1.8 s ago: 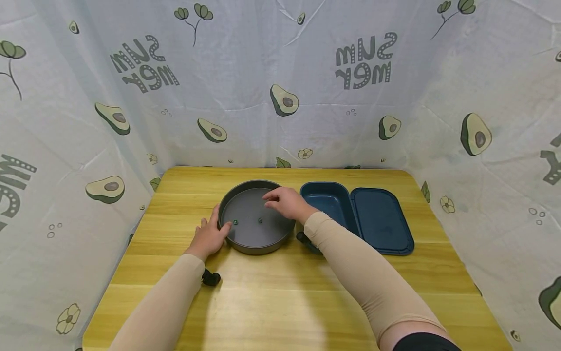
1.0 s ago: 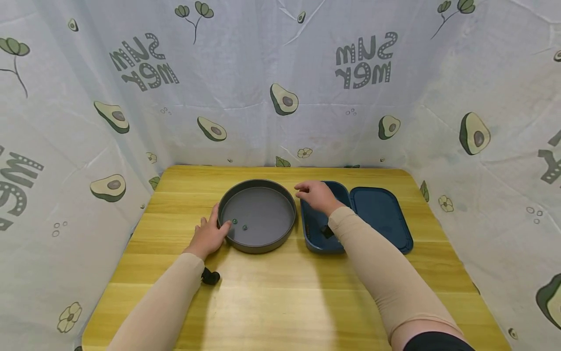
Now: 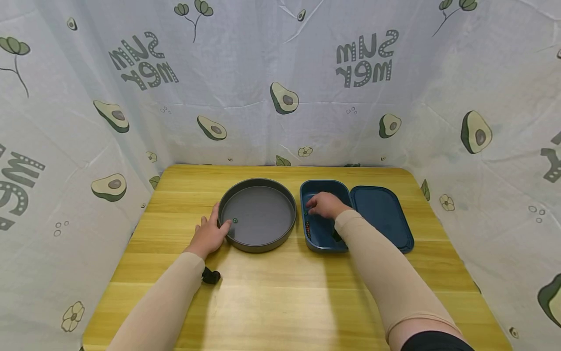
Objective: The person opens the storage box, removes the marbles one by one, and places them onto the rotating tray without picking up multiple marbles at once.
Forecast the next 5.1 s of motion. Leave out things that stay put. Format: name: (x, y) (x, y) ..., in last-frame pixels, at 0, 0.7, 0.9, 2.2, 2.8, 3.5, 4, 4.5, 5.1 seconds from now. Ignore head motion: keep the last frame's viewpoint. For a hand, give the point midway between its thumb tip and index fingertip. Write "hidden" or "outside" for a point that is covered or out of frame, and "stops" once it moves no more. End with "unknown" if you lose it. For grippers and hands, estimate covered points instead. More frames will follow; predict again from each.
green glass marble: hidden hidden hidden (308, 206) (302, 199) (280, 197) (265, 204) (258, 209) (258, 210)
right hand: (318, 211) (316, 214) (316, 214) (317, 205) (311, 197) (288, 196) (272, 202) (263, 207) (262, 208)

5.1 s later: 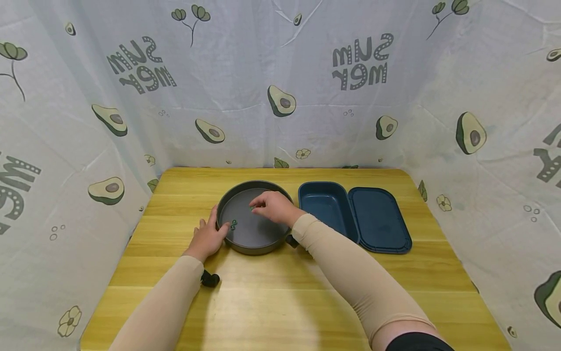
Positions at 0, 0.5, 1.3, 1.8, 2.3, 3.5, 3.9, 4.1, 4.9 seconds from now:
green glass marble: (252, 211) (240, 232) stops
red glass marble: hidden hidden hidden hidden hidden (307, 225) (307, 225) (307, 222) (309, 211)
right hand: (260, 210) (266, 205) (310, 202) (317, 217) (319, 225) (317, 227) (317, 226) (318, 223) (318, 211)

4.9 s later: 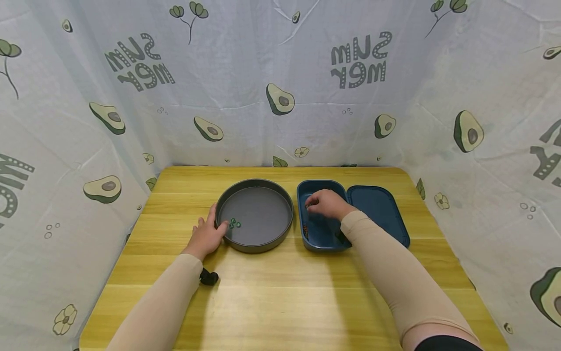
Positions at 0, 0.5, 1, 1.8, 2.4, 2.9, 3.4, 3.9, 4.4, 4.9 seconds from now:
red glass marble: (308, 210) (301, 205) (292, 206) (277, 209) (269, 212) (262, 216) (260, 216) (244, 229) stops
right hand: (317, 210) (310, 204) (302, 203) (287, 205) (277, 209) (269, 214) (267, 215) (268, 213) (277, 208) (305, 205)

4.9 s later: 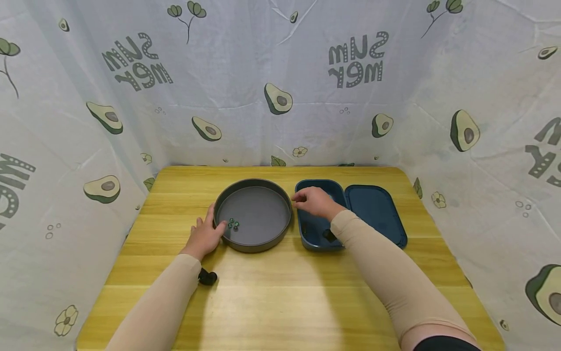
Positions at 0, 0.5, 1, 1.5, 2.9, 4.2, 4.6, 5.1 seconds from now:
red glass marble: hidden hidden hidden hidden (305, 225) (285, 207) (274, 205) (263, 209)
right hand: (303, 205) (313, 215) (314, 225) (314, 231) (315, 226) (295, 207) (283, 207) (272, 211)

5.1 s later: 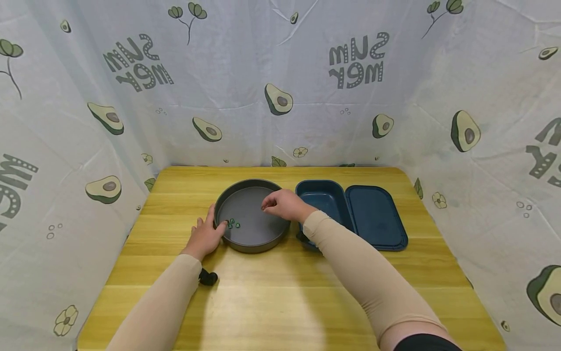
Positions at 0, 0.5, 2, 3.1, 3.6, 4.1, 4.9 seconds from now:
red glass marble: (264, 210) (257, 212) (238, 233) hidden hidden hidden hidden
right hand: (272, 212) (267, 214) (292, 203) (317, 227) (318, 236) (316, 237) (316, 225)

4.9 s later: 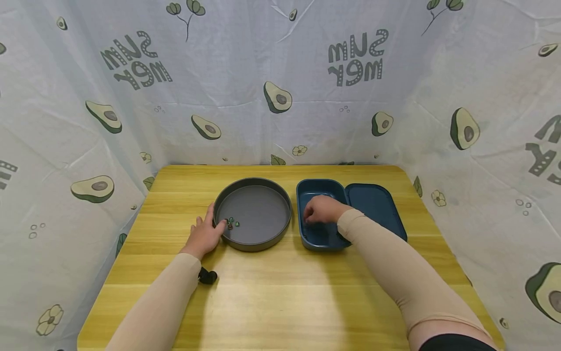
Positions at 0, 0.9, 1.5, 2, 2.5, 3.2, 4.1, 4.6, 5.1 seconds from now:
red glass marble: (306, 221) (295, 204) (278, 202) (263, 205) (254, 206) (250, 209) (232, 229) stops
right hand: (316, 223) (305, 204) (289, 203) (273, 204) (265, 208) (261, 210) (263, 208) (281, 203) (307, 214)

